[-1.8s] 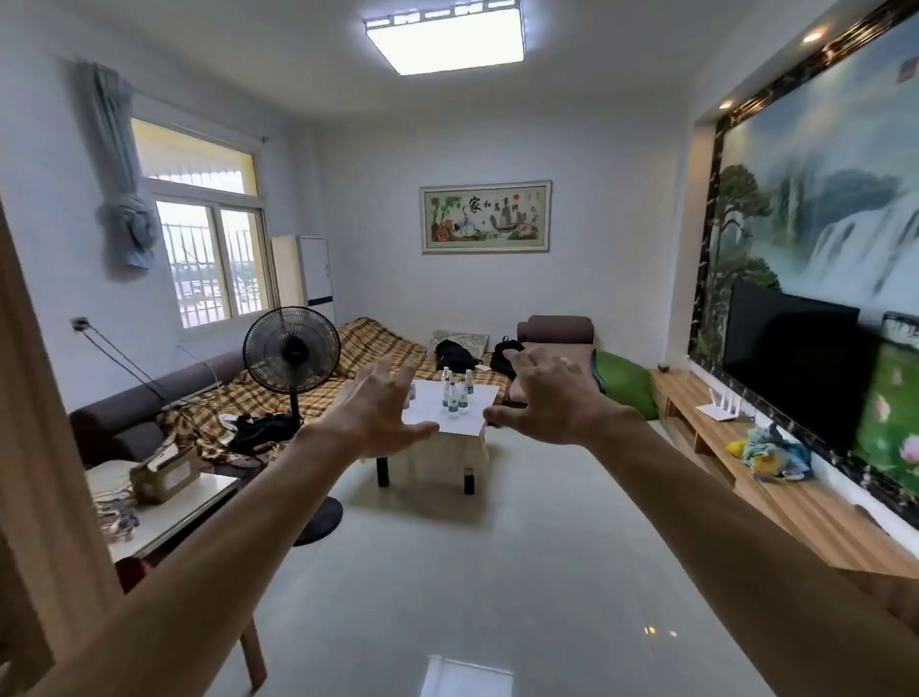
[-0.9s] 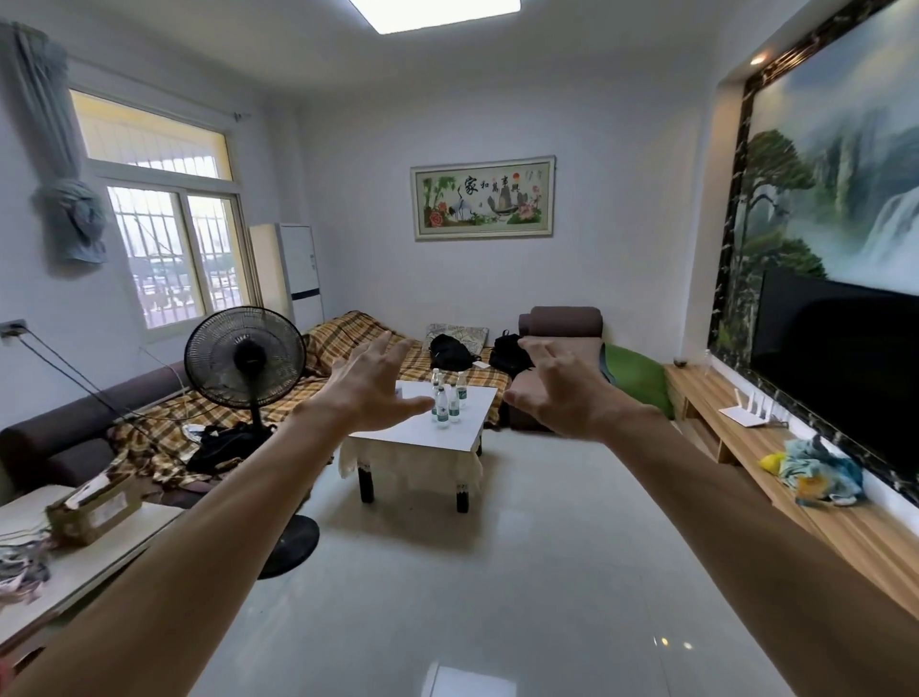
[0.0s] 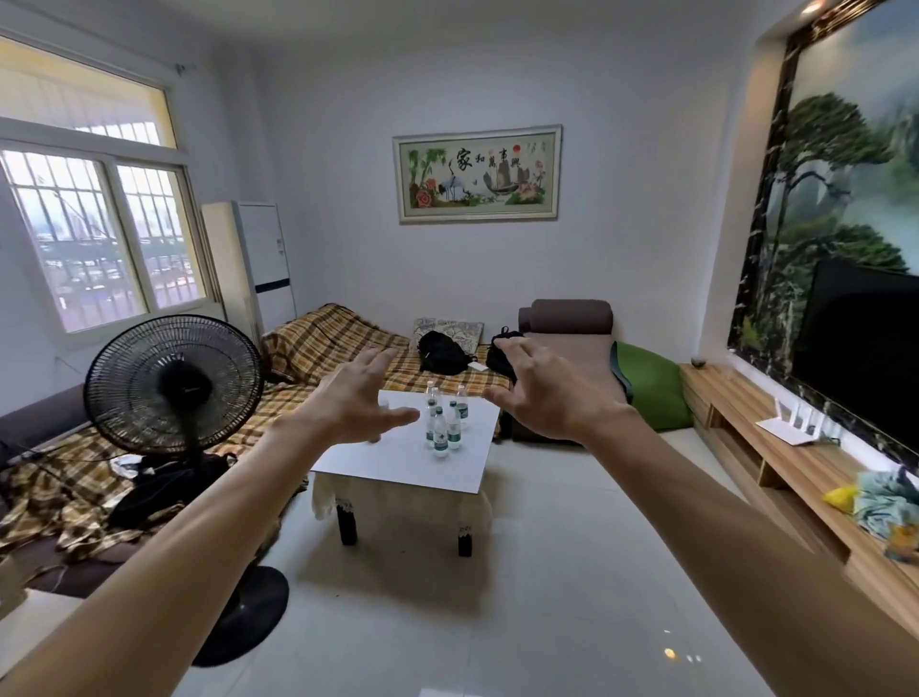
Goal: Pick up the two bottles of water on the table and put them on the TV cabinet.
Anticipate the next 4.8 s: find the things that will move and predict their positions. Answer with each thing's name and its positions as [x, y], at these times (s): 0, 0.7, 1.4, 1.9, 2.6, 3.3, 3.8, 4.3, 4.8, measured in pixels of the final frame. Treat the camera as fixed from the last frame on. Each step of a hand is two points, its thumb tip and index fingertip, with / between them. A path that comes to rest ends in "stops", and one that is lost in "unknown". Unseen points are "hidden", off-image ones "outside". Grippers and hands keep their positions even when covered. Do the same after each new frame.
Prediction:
green-capped water bottle: [439, 434] [439, 434] [439, 434] [439, 434] [439, 434] [439, 434] [441, 433] [444, 433] [487, 415]
green-capped water bottle: [431, 425] [431, 425] [431, 425] [431, 425] [431, 425] [431, 425] [433, 426] [430, 416] [455, 404]
left hand: [418, 414]/[395, 344] [454, 334]/[436, 307] [411, 305]/[399, 288] [416, 312]/[408, 299] [434, 328]/[429, 320] [429, 374]/[432, 370] [429, 407]/[435, 407] [426, 399]/[428, 396] [455, 384]/[457, 381]
right hand: [487, 390]/[499, 339] [495, 319]/[500, 300] [444, 296]/[451, 288] [442, 304]/[449, 298] [455, 318]/[462, 316] [447, 375]/[452, 377] [439, 412]/[442, 407] [444, 409]/[444, 409] [485, 390]/[485, 388]

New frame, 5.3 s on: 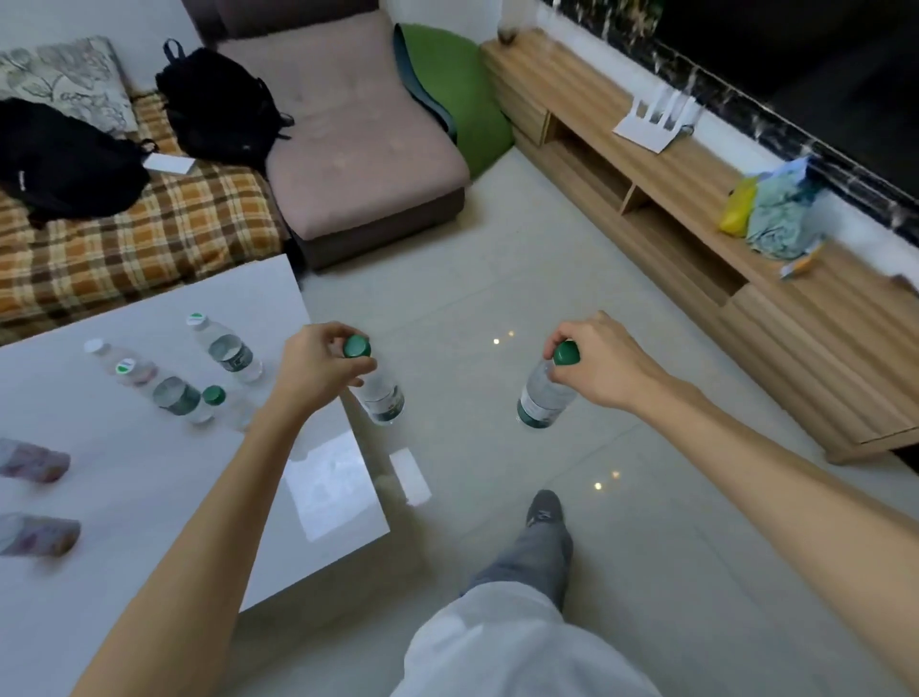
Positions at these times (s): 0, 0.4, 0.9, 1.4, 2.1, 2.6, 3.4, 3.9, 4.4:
green-capped water bottle: [547, 389] [677, 322] [792, 248] outside outside outside outside outside outside
green-capped water bottle: [373, 384] [503, 309] [653, 224] [806, 150] [899, 112] outside outside [906, 251] [907, 250]
left hand: [372, 366]/[365, 348] [521, 278]/[510, 269] [694, 177]/[682, 180] [852, 107]/[844, 100] outside outside outside outside outside/[918, 234]
right hand: [555, 371]/[544, 359] [709, 289]/[694, 279] [832, 206]/[825, 190] outside outside outside outside outside outside

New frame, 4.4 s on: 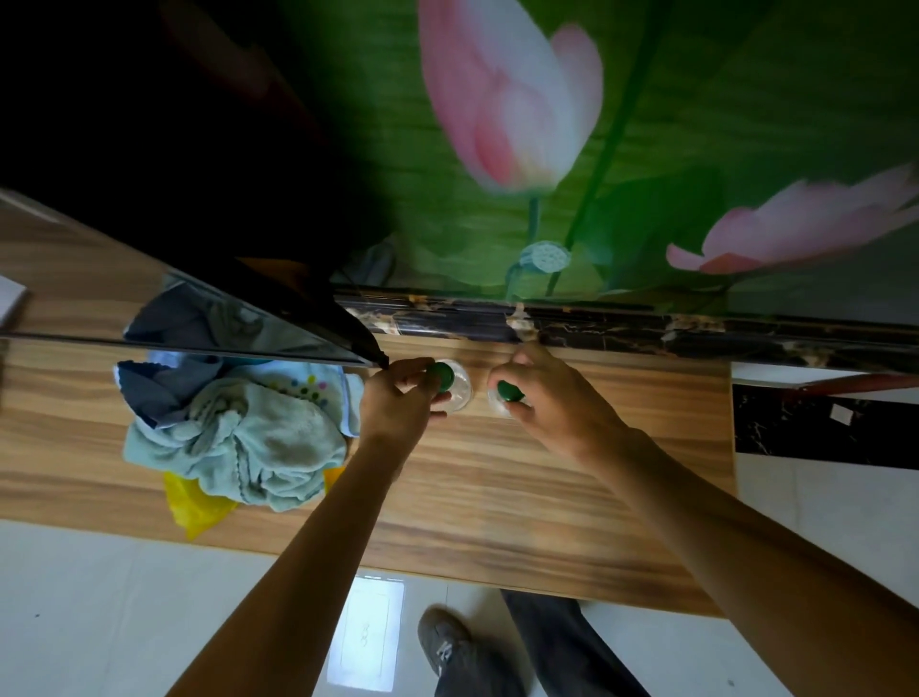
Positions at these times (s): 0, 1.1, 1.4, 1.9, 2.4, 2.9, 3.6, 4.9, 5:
left hand: [434, 375]/[434, 364] [300, 464]/[326, 433] outside unknown
right hand: [509, 405]/[490, 387] [536, 477]/[501, 384] [387, 691]/[315, 537] unknown

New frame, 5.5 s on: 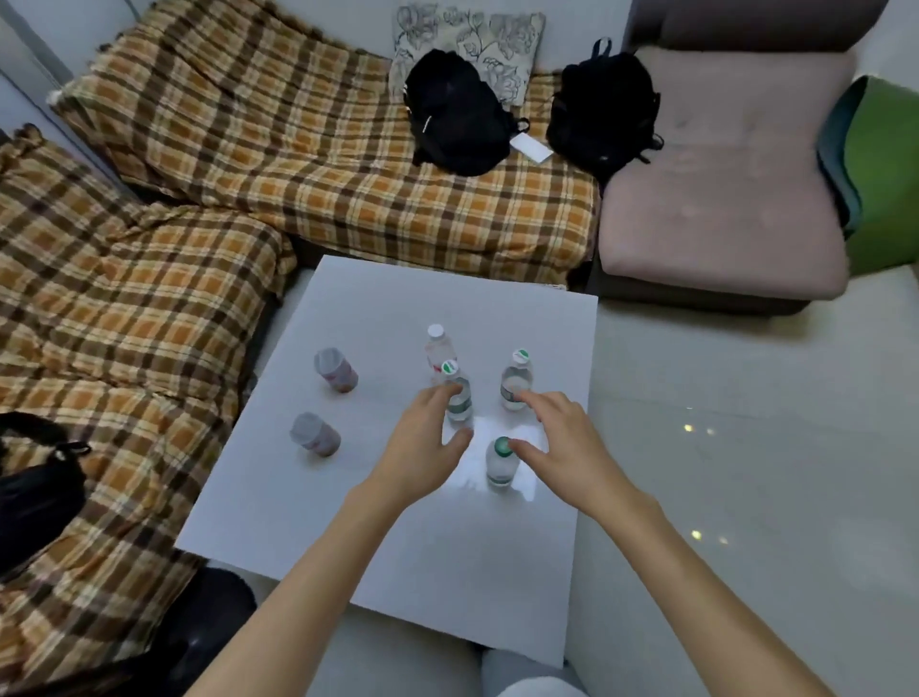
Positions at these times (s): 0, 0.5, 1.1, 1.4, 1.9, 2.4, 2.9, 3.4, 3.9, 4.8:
green-capped water bottle: [501, 463] [501, 463] [511, 458] [525, 461] [629, 559] outside outside outside hidden hidden
water bottle with white-and-green cap: [457, 392] [457, 392] [445, 414] [435, 433] [470, 496] outside outside outside outside outside
left hand: [467, 428]/[457, 389] [453, 404]/[462, 366] [436, 395]/[438, 388] [439, 419]/[433, 402] [509, 503]/[501, 462] outside outside unknown
right hand: [513, 436]/[516, 391] [505, 454]/[497, 424] [511, 446]/[515, 435] [525, 456]/[528, 444] [666, 571]/[663, 527] outside unknown

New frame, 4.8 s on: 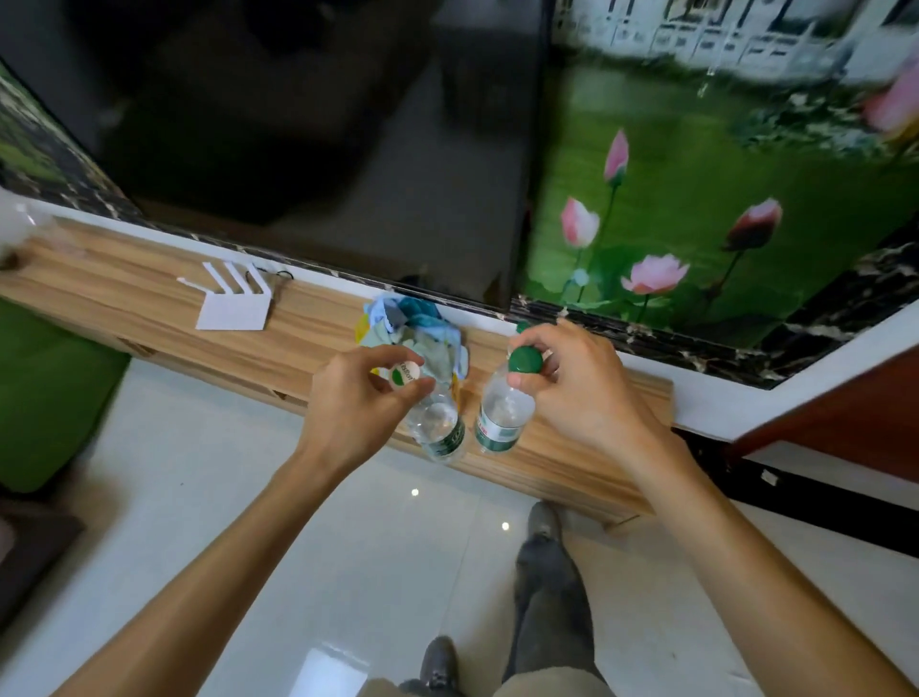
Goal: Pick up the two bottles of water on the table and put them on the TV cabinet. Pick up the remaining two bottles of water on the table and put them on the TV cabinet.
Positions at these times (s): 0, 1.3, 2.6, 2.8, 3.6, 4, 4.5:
green-capped water bottle: [507, 402] [605, 369] [597, 372] [597, 372] [597, 372] [597, 372] hidden
water bottle with white-and-green cap: [432, 417] [579, 381] [572, 371] [571, 369] [571, 369] [571, 369] hidden
left hand: [432, 378]/[422, 365] [586, 353]/[597, 349] [568, 305]/[550, 297] [532, 308]/[514, 297] [206, 573]/[147, 523] outside unknown
right hand: [510, 378]/[508, 352] [614, 354]/[607, 345] [572, 330]/[571, 305] [558, 338]/[555, 306] [343, 524]/[317, 446] outside unknown

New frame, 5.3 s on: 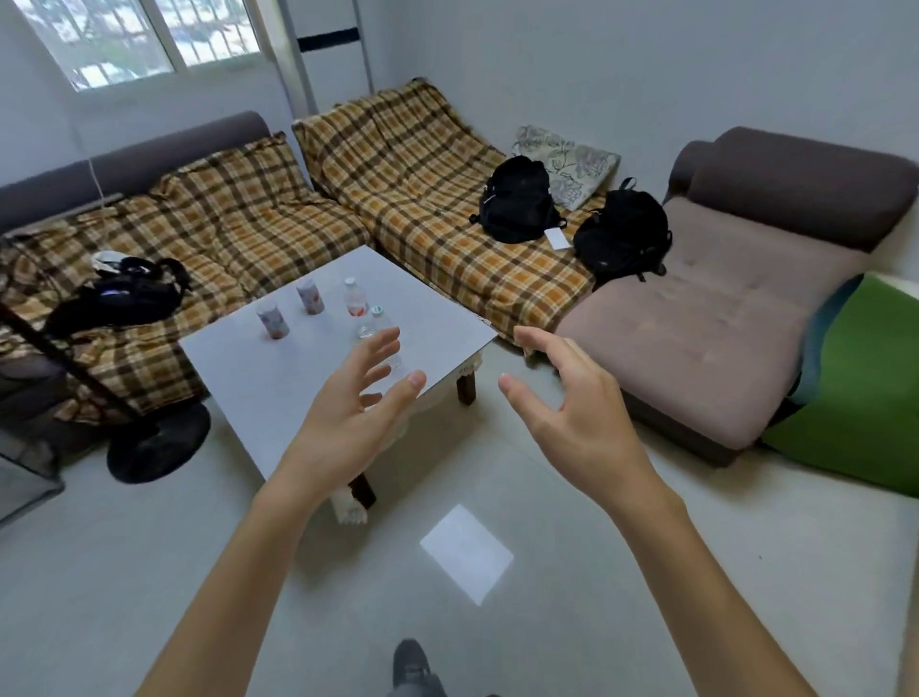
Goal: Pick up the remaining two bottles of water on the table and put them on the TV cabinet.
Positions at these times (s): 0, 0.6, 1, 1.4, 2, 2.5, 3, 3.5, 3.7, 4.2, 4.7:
red-labelled water bottle with white cap: [356, 302] [356, 302] [356, 302] [356, 302] [356, 302] [360, 304] [347, 285] [332, 232] [333, 214] [401, 226] [488, 292]
water bottle with white-and-green cap: [376, 322] [376, 322] [376, 322] [376, 322] [376, 322] [380, 320] [380, 287] [374, 231] [373, 215] [407, 221] [513, 330]
left hand: [422, 366]/[402, 321] [295, 247]/[289, 228] [275, 233]/[273, 219] [315, 234]/[312, 222] [351, 271]/[355, 264] [345, 291]/[356, 288] [342, 269]/[345, 266] [326, 209]/[326, 201] [327, 185]/[327, 174] [396, 188]/[400, 177] [494, 251]/[504, 233]
right hand: [503, 375]/[512, 324] [356, 261]/[365, 230] [321, 237]/[330, 214] [351, 242]/[356, 227] [372, 297]/[367, 287] [380, 314]/[378, 314] [377, 278]/[377, 275] [371, 217]/[375, 205] [367, 198]/[378, 184] [411, 186]/[432, 174] [530, 297]/[563, 280]

